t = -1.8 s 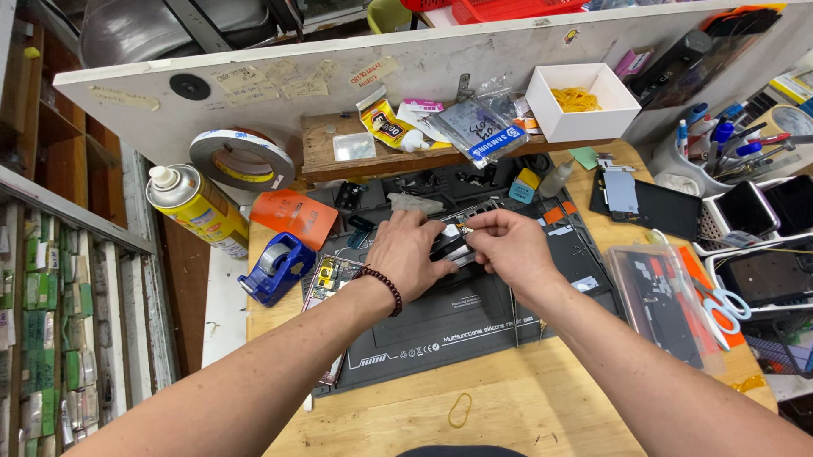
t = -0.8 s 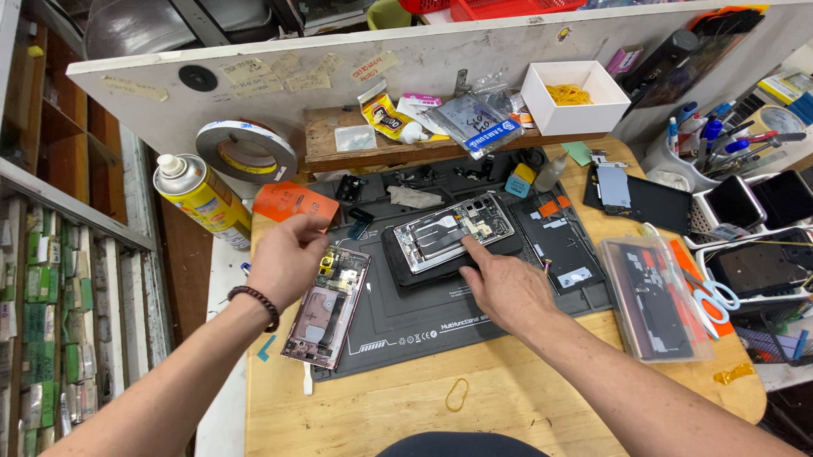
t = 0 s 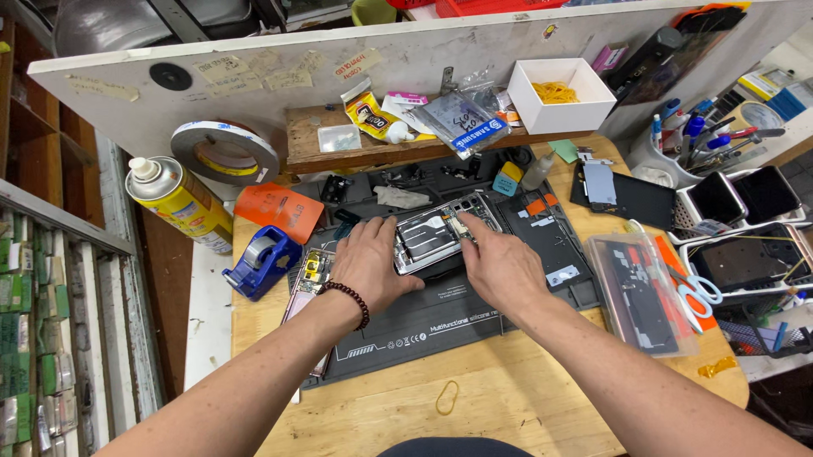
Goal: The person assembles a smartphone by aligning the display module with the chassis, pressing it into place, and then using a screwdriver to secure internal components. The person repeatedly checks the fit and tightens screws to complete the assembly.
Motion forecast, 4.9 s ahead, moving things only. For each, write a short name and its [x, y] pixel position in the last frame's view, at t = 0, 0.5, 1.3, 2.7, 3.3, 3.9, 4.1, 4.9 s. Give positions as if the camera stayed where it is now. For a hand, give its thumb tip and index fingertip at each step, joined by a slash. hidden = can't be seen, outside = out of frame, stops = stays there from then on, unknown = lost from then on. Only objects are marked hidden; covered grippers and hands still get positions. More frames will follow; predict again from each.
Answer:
silver phone chassis with exposed internals: [445, 234] [462, 265] [459, 246] [478, 248] [497, 233] [507, 249] [496, 249] [489, 240]
left hand: [420, 288]/[393, 214] [437, 317]/[406, 267] [434, 290]/[399, 254] [467, 232]/[478, 230] [486, 219]/[489, 211] [493, 243]/[501, 231] [485, 238]/[485, 228] [485, 248]/[479, 217]
right hand: [463, 244]/[463, 217] [446, 293]/[459, 253] [468, 278]/[472, 251] [510, 256]/[492, 262] [526, 219]/[514, 235] [538, 235]/[517, 243] [526, 250]/[508, 249] [505, 256]/[509, 210]

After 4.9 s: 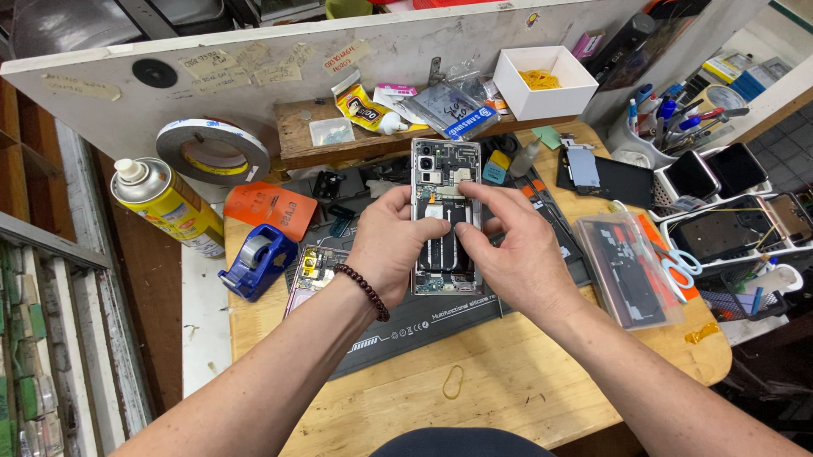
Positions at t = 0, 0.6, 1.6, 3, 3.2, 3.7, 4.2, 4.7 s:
silver phone chassis with exposed internals: [447, 216] [438, 213] [411, 205] [435, 213] [439, 214] [446, 226] [427, 218] [406, 216]
left hand: [444, 225]/[438, 197] [427, 209]/[432, 194] [428, 198]/[405, 185] [446, 232]/[429, 170] [440, 218]/[431, 175] [436, 216]/[439, 189] [403, 236]/[416, 219] [383, 237]/[395, 217]
right hand: [461, 229]/[462, 186] [459, 211]/[468, 203] [438, 245]/[434, 227] [453, 210]/[454, 202] [460, 205]/[457, 203] [470, 219]/[466, 215] [448, 208]/[443, 207] [425, 208]/[421, 208]

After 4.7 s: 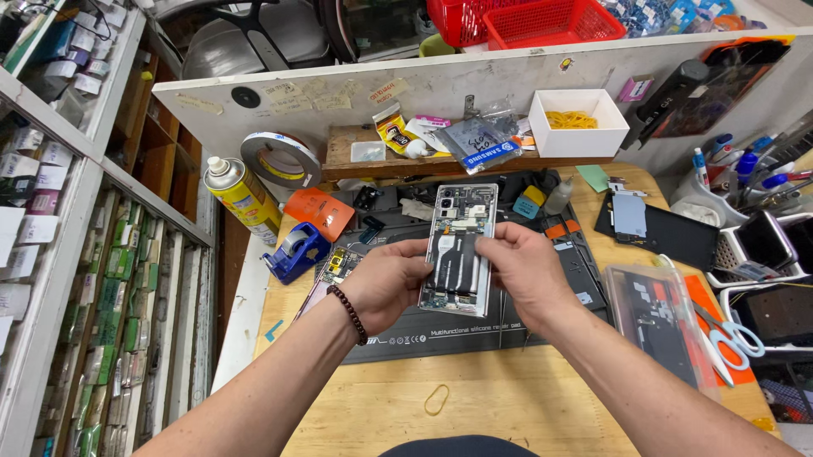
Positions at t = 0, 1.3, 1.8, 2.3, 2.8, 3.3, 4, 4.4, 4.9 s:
silver phone chassis with exposed internals: [459, 249] [428, 245] [421, 238] [432, 245] [436, 246] [435, 250] [422, 227] stops
pink-framed phone display module: [328, 277] [328, 277] [328, 277] [328, 277] [328, 277] [315, 300] [368, 234] [412, 231] [409, 243]
left hand: [432, 265]/[448, 248] [469, 272]/[472, 247] [468, 264]/[466, 249] [460, 242]/[461, 249] [337, 270]/[343, 270] [339, 306]/[332, 308] [377, 222]/[398, 216] [403, 237]/[420, 224] [401, 261]/[411, 244]
right hand: [477, 243]/[475, 243] [492, 254]/[491, 255] [491, 257]/[491, 259] [493, 255]/[490, 263] [487, 241]/[485, 254] [499, 262]/[497, 286] [467, 224]/[452, 229] [499, 227]/[486, 228] [489, 240]/[475, 242]

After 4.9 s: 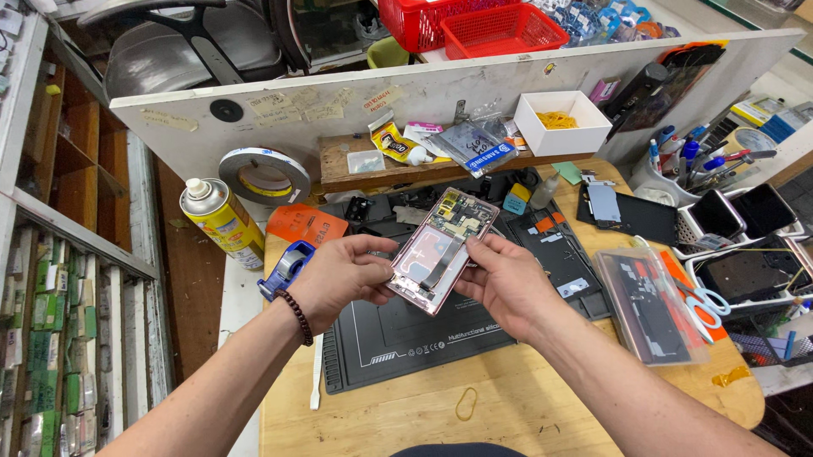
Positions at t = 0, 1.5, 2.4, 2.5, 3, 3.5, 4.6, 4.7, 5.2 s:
pink-framed phone display module: [443, 250] [423, 257] [421, 262] [419, 255] [397, 274] [388, 270] [387, 266] stops
left hand: [391, 268]/[395, 250] [397, 263]/[408, 252] [402, 277]/[399, 257] [400, 274]/[402, 263] [408, 264]/[427, 262] [395, 269]/[418, 261] [395, 257]/[412, 251] [398, 258]/[411, 251] [400, 269]/[414, 257]
right hand: [473, 239]/[459, 242] [446, 264]/[444, 240] [425, 261]/[419, 272] [421, 270]/[418, 277] [457, 260]/[453, 268] [469, 268]/[461, 277] [460, 272]/[465, 260] [459, 269]/[465, 260] [446, 289]/[467, 253]

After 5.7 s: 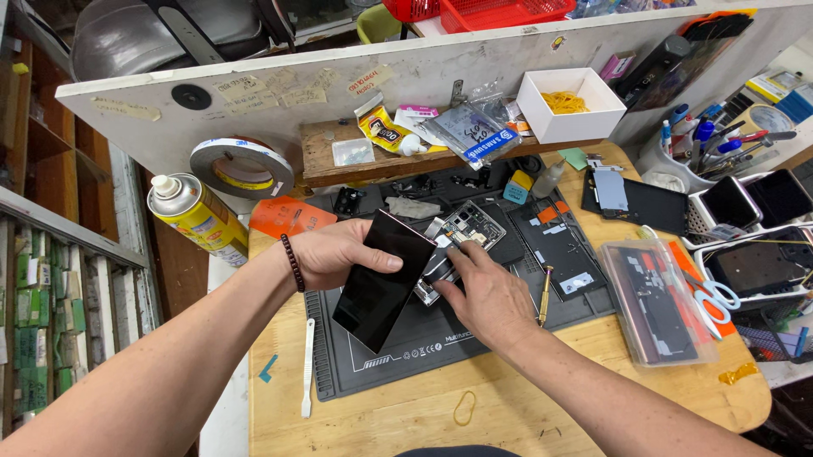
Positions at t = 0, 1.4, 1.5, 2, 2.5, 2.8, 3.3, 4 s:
silver phone chassis with exposed internals: [452, 246] [450, 245] [464, 241] [464, 241] [470, 234] stops
pink-framed phone display module: [384, 281] [373, 278] [378, 270] [409, 285] stops
left hand: [397, 266]/[418, 249] [389, 253]/[405, 241] [396, 247]/[413, 235] [437, 277]/[449, 269] stops
right hand: [439, 286]/[452, 248] [437, 274]/[436, 263] [425, 293]/[421, 276] [478, 305]/[471, 287] [481, 274]/[469, 253] stops

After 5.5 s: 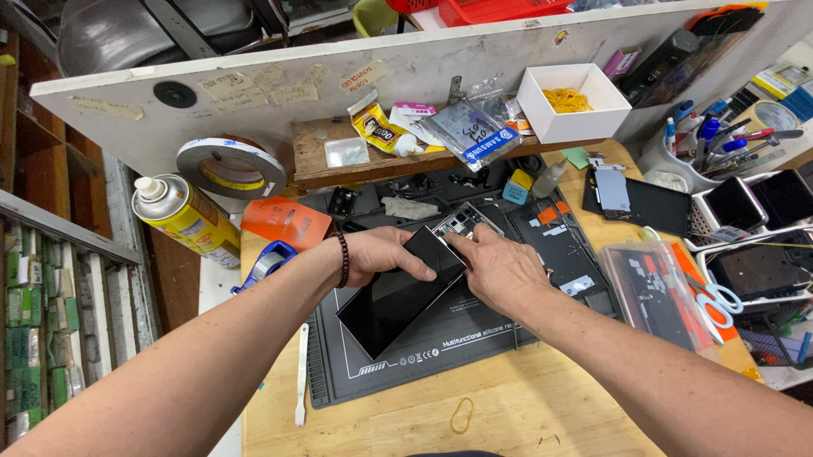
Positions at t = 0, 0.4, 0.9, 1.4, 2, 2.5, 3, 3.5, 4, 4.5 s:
silver phone chassis with exposed internals: [457, 230] [460, 232] [464, 244] [470, 240] [471, 247] [475, 230] [470, 211] [439, 229] [442, 228] [454, 240]
pink-framed phone display module: [400, 291] [400, 287] [401, 258] [415, 259] [416, 254] [420, 278] [441, 273] [453, 265] [458, 273] [484, 255]
left hand: [429, 279]/[437, 264] [431, 268]/[439, 256] [435, 231]/[439, 242] [443, 226]/[447, 227] [446, 221]/[449, 226] [450, 248]/[458, 246] [466, 233]/[465, 233] [427, 231]/[417, 220] [437, 235]/[432, 244] [449, 218]/[453, 227]
right hand: [467, 262]/[447, 235] [480, 239]/[481, 240] [422, 329]/[411, 296] [467, 255]/[455, 267] [442, 260]/[439, 265] [478, 257]/[458, 275] [476, 237]/[468, 240] [497, 232]/[478, 231] [495, 235]/[479, 236] [519, 214]/[487, 214]

